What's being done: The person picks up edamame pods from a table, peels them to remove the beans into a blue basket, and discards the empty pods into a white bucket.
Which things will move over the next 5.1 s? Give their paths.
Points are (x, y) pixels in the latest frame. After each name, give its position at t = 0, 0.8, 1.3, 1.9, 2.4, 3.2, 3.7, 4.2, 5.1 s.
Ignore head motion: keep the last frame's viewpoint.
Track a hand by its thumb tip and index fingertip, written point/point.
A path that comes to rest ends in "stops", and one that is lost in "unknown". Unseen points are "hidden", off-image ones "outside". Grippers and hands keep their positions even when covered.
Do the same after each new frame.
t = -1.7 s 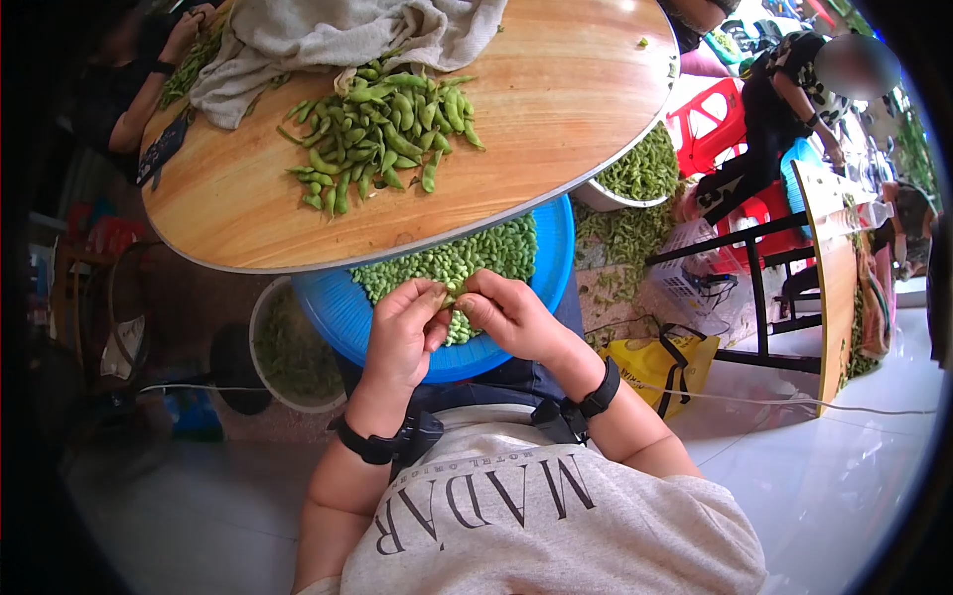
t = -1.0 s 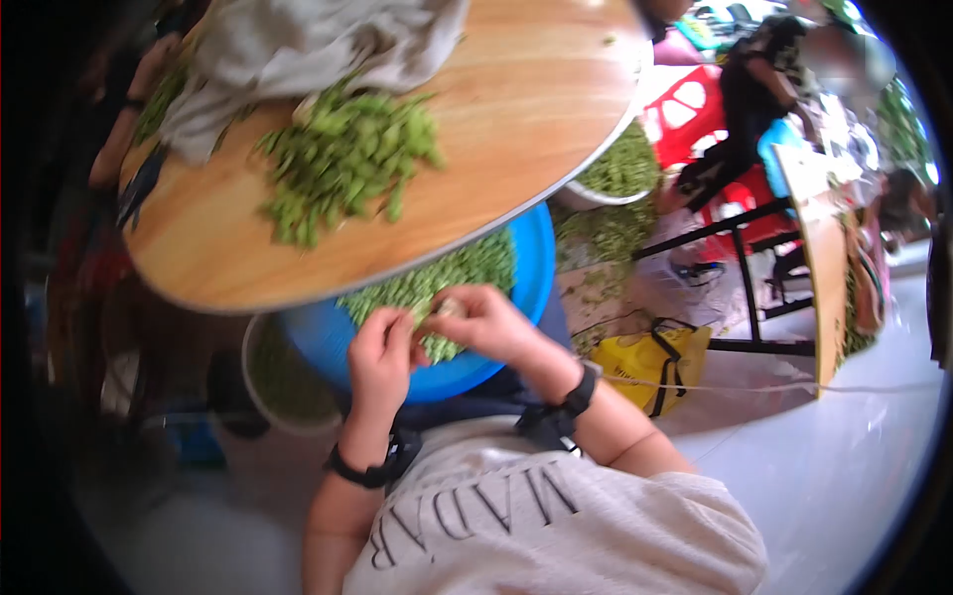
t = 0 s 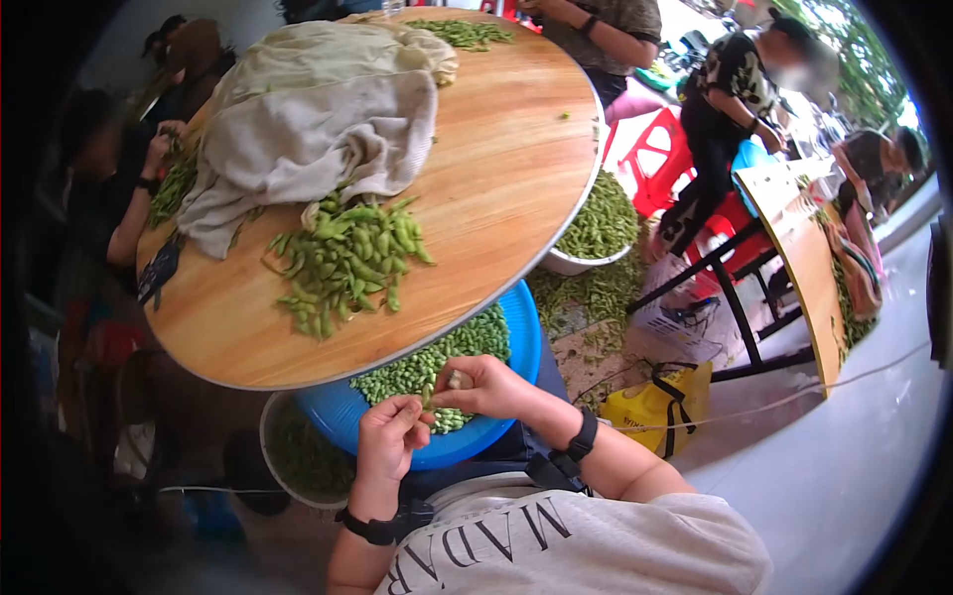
green edamame pod: hidden hidden (414, 369) (406, 385) (404, 393) (416, 402) (423, 404) (422, 395) hidden
left hand: (410, 405)/(415, 403) (398, 366)/(398, 345) (419, 391)/(412, 378) (407, 399)/(402, 388) (390, 385)/(403, 392) (413, 404)/(421, 408) (422, 405)/(429, 411) (415, 407)/(419, 412) (357, 414)/(366, 407)
right hand: (440, 403)/(440, 393) (436, 267)/(430, 269) (441, 349)/(440, 382) (408, 369)/(419, 393) (415, 385)/(426, 399) (425, 400)/(424, 389) (430, 404)/(424, 388) (435, 392)/(435, 380) (385, 380)/(386, 371)

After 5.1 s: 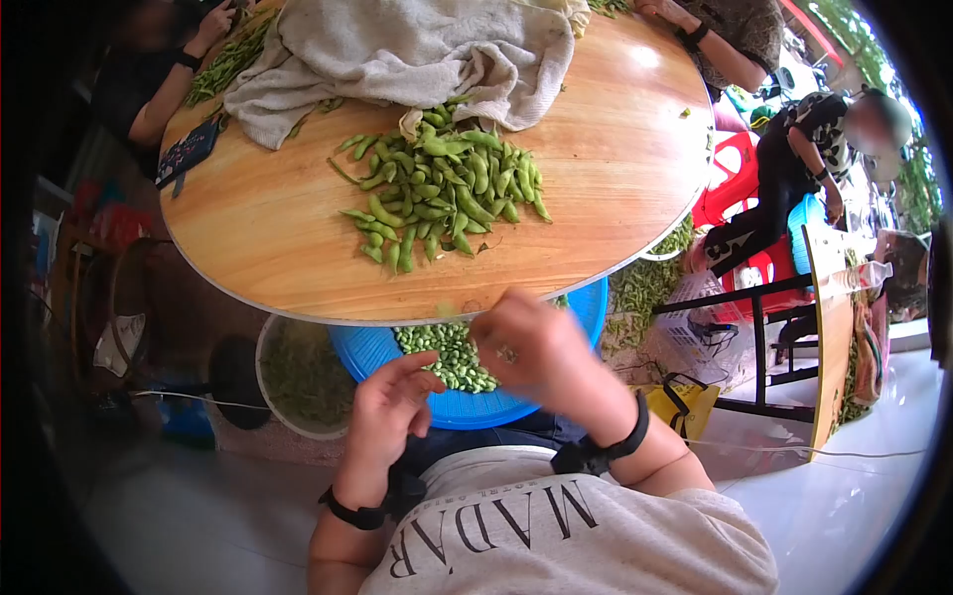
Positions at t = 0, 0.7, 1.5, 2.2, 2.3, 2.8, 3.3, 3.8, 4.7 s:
green edamame pod: (463, 242) (469, 265) (486, 338) (484, 331) (477, 322) (481, 344) (439, 368) hidden hidden
green edamame pod: (541, 208) (541, 208) (541, 208) (541, 208) (541, 208) (541, 208) (541, 208) (556, 232) (513, 355)
left hand: (428, 375)/(435, 365) (424, 344)/(424, 315) (500, 368)/(499, 355) (495, 352)/(489, 343) (490, 348)/(486, 339) (482, 352)/(489, 361) (449, 368)/(452, 369) (438, 365)/(441, 355) (512, 370)/(513, 352)
right hand: (484, 344)/(487, 335) (484, 299)/(489, 292) (520, 337)/(506, 362) (517, 321)/(513, 354) (516, 323)/(512, 355) (515, 355)/(517, 349) (521, 365)/(520, 347) (570, 246)/(576, 240) (538, 334)/(523, 370)

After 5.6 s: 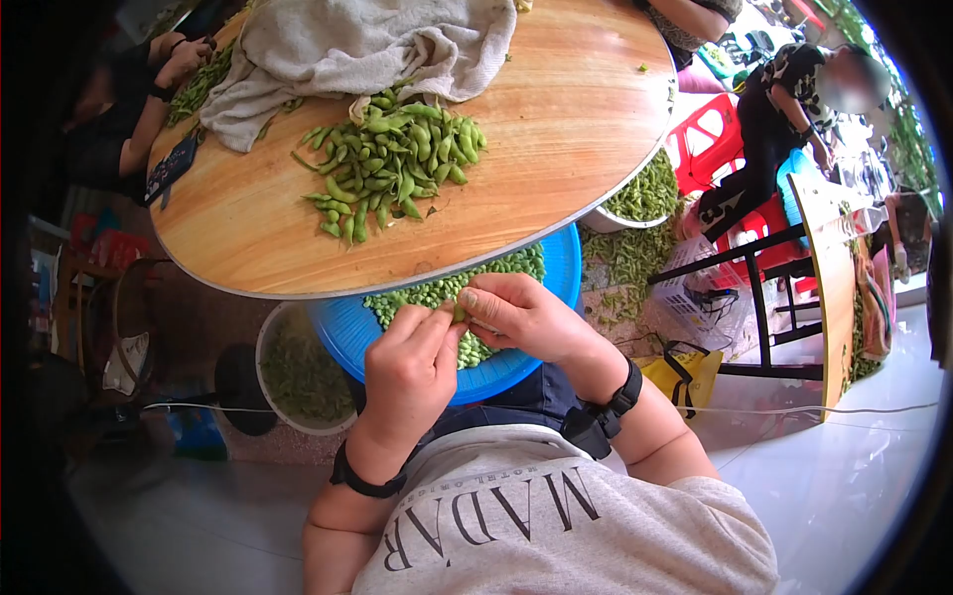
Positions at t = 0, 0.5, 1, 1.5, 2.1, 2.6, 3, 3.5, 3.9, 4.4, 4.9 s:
green edamame pod: (457, 311) (455, 309) (452, 319) (436, 333) (349, 346) hidden hidden hidden hidden hidden hidden
green edamame pod: hidden hidden hidden hidden hidden (490, 151) (500, 212) (482, 278) (461, 286) (450, 313) (450, 328)
left hand: (454, 327)/(456, 309) (448, 305)/(456, 305) (444, 311)/(449, 321) (445, 335)/(441, 312) (338, 352)/(341, 341) (366, 299)/(367, 280) (474, 218)/(482, 200) (473, 301)/(466, 284) (460, 305)/(448, 293) (430, 298)/(444, 309) (441, 326)/(446, 325)
right hand: (466, 293)/(463, 323) (462, 308)/(466, 321) (456, 325)/(473, 311) (461, 341)/(462, 320) (494, 278)/(499, 267) (520, 161)/(520, 153) (524, 211)/(522, 201) (506, 251)/(494, 292) (478, 268)/(479, 303) (463, 319)/(468, 319) (460, 336)/(465, 311)

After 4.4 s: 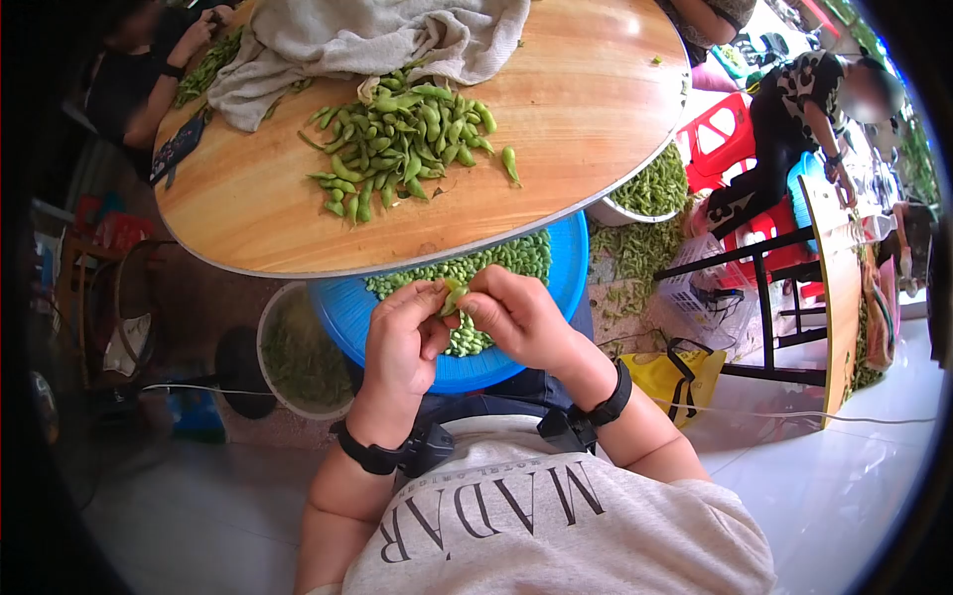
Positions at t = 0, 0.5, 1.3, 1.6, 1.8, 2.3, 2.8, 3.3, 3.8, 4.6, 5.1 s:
green edamame pod: (453, 296) (452, 312) (433, 316) (443, 324) (438, 314) (295, 364) hidden hidden hidden hidden hidden
green edamame pod: (511, 164) (511, 164) (511, 164) (511, 164) (511, 164) (500, 152) (438, 295) (454, 331) (454, 339) hidden hidden
left hand: (433, 280)/(447, 292) (444, 310)/(449, 309) (431, 327)/(424, 314) (441, 322)/(430, 308) (423, 320)/(416, 307) (286, 359)/(281, 357) (440, 312)/(448, 293) (454, 344)/(450, 330) (448, 340)/(451, 340) (401, 308)/(405, 311) (397, 276)/(394, 270)
right hand: (466, 302)/(472, 302) (463, 320)/(468, 295) (480, 295)/(479, 273) (451, 328)/(452, 321) (464, 324)/(461, 314) (498, 152)/(519, 146) (446, 294)/(442, 285) (457, 307)/(460, 344) (455, 319)/(465, 346) (467, 325)/(470, 319) (506, 308)/(513, 303)

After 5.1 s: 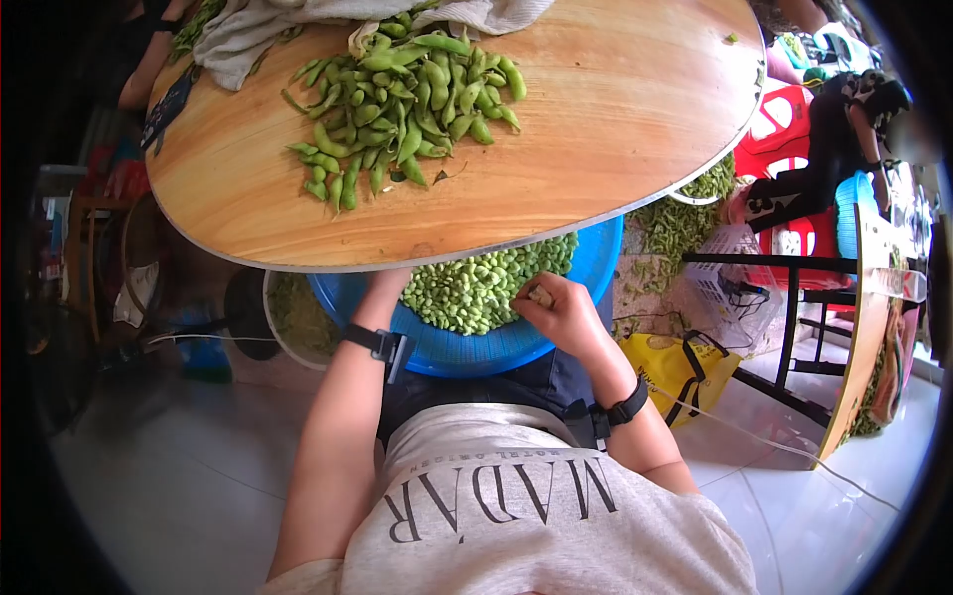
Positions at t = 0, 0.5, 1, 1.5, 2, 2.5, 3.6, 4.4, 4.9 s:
green edamame pod: (329, 143) (329, 143) (329, 143) (329, 143) (331, 142) (283, 134) (432, 334) (466, 320) (477, 315)
left hand: (405, 240)/(403, 231) (288, 300)/(289, 294) (274, 351)/(264, 340) (212, 349)/(203, 330) (327, 141)/(307, 132) (274, 116)/(274, 114) (439, 336)/(427, 336) (452, 316)/(462, 326) (464, 326)/(468, 321)
right hand: (517, 305)/(526, 298) (500, 313)/(504, 307) (413, 302)/(415, 294) (294, 340)/(289, 312) (431, 342)/(440, 329) (508, 316)/(497, 305) (446, 312)/(447, 337) (461, 338)/(472, 318) (491, 309)/(480, 297)

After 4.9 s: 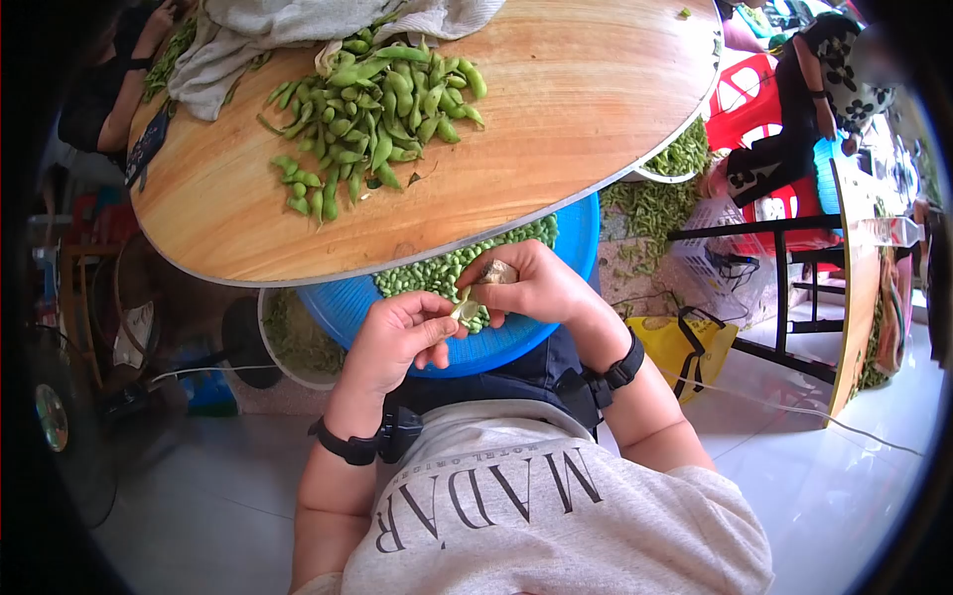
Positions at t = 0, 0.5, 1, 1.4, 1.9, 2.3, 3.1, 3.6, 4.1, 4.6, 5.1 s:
green edamame pod: (465, 308) (462, 299) (468, 310) (460, 301) (455, 296) (461, 291) (331, 329) hidden hidden hidden hidden
green edamame pod: (329, 201) (329, 201) (329, 201) (329, 201) (329, 201) (329, 201) (329, 201) (330, 203) (413, 276) (519, 274) (532, 268)
left hand: (453, 320)/(457, 315) (458, 306)/(459, 306) (459, 310)/(457, 311) (461, 313)/(450, 305) (454, 308)/(437, 305) (452, 296)/(445, 298) (326, 339)/(322, 338) (272, 337)/(268, 323) (405, 295)/(420, 263) (509, 300)/(505, 275) (530, 282)/(532, 267)
right hand: (477, 300)/(465, 290) (472, 298)/(467, 284) (470, 297)/(469, 294) (476, 307)/(480, 318) (471, 313)/(486, 325) (475, 303)/(486, 312) (494, 301)/(486, 281) (339, 219)/(353, 206) (434, 287)/(428, 270) (573, 246)/(545, 295) (551, 247)/(540, 276)

